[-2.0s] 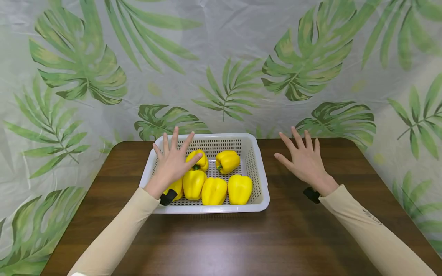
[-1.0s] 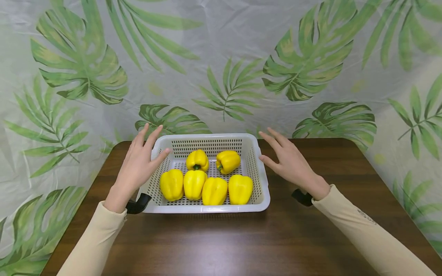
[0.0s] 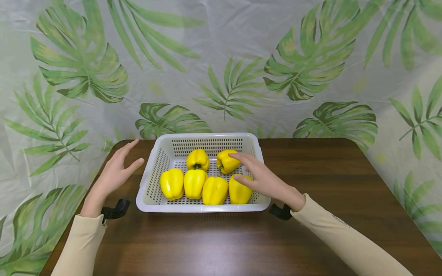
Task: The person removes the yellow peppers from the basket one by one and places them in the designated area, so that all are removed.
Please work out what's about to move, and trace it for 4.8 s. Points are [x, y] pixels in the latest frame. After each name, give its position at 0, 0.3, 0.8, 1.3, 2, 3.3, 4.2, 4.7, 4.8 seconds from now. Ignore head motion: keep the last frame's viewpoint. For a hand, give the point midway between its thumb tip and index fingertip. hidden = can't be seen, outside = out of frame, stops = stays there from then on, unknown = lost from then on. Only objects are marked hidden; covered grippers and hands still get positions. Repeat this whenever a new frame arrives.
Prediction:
yellow bell pepper: [215, 191] [215, 191] [215, 191] [215, 191] [216, 188] [216, 179] [229, 168] [242, 164] [244, 164]
left hand: [145, 150] [149, 156] [159, 160] stops
right hand: [234, 166] [226, 173] [221, 180] [217, 180] [219, 184] [220, 177] [232, 169] [247, 164] [249, 163]

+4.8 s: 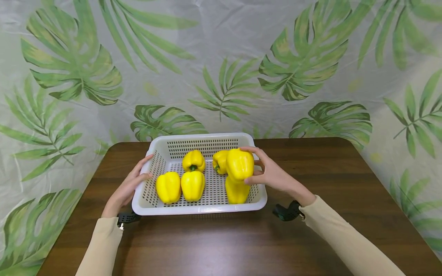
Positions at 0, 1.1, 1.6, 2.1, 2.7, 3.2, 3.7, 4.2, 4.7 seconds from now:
yellow bell pepper: [240, 165] [268, 154] [274, 154] [276, 156] [274, 160] stops
right hand: [245, 164] [274, 152] [280, 152] [282, 155] [278, 159] [277, 160] [277, 159] [281, 153] [277, 151]

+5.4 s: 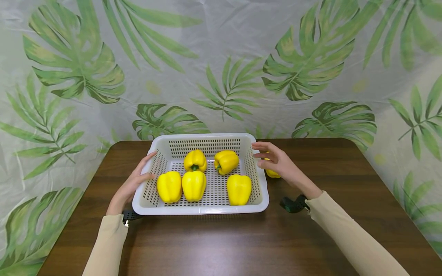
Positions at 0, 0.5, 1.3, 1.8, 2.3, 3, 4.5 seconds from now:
yellow bell pepper: [194, 186] [194, 186] [194, 186] [194, 186] [194, 186] [193, 185] [202, 169]
right hand: [258, 153] [239, 154] [216, 159] [207, 164] [202, 172] [198, 179] [208, 161]

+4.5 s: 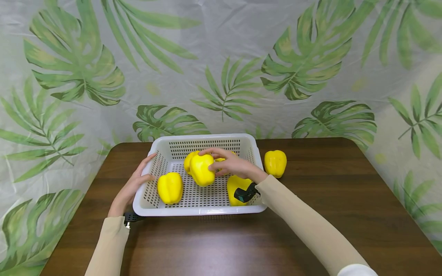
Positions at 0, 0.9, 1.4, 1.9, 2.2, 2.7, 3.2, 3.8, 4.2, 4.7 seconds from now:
yellow bell pepper: [202, 169] [228, 160] [239, 158] [250, 155] [257, 155] [268, 154] [279, 158] [296, 161] [301, 163] [300, 165]
right hand: [208, 161] [235, 151] [246, 148] [257, 146] [264, 147] [276, 146] [287, 149] [303, 153] [307, 155] [306, 157]

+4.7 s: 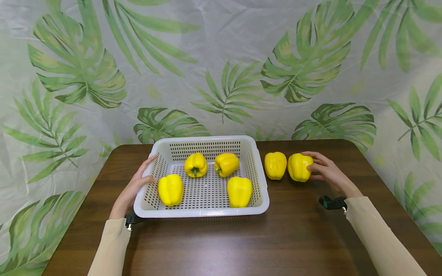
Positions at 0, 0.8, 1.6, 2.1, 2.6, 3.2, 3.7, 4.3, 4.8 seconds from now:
right hand: [306, 159] [303, 159] [308, 154] [301, 152] [282, 152] [262, 159] [249, 165] [237, 176] [233, 180]

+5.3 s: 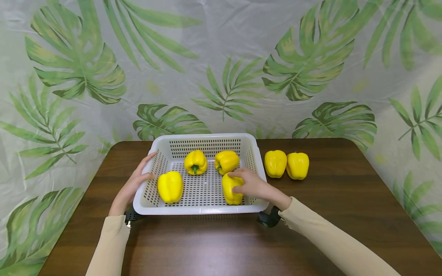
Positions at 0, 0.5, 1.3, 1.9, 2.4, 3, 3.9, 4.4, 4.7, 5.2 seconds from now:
yellow bell pepper: [233, 188] [230, 187] [225, 185] [231, 178] [251, 170] [286, 159] [314, 159] [320, 159] [324, 158] [325, 162]
right hand: [233, 181] [229, 184] [226, 180] [236, 172] [256, 165] [291, 153] [319, 152] [327, 152] [330, 151] [330, 155]

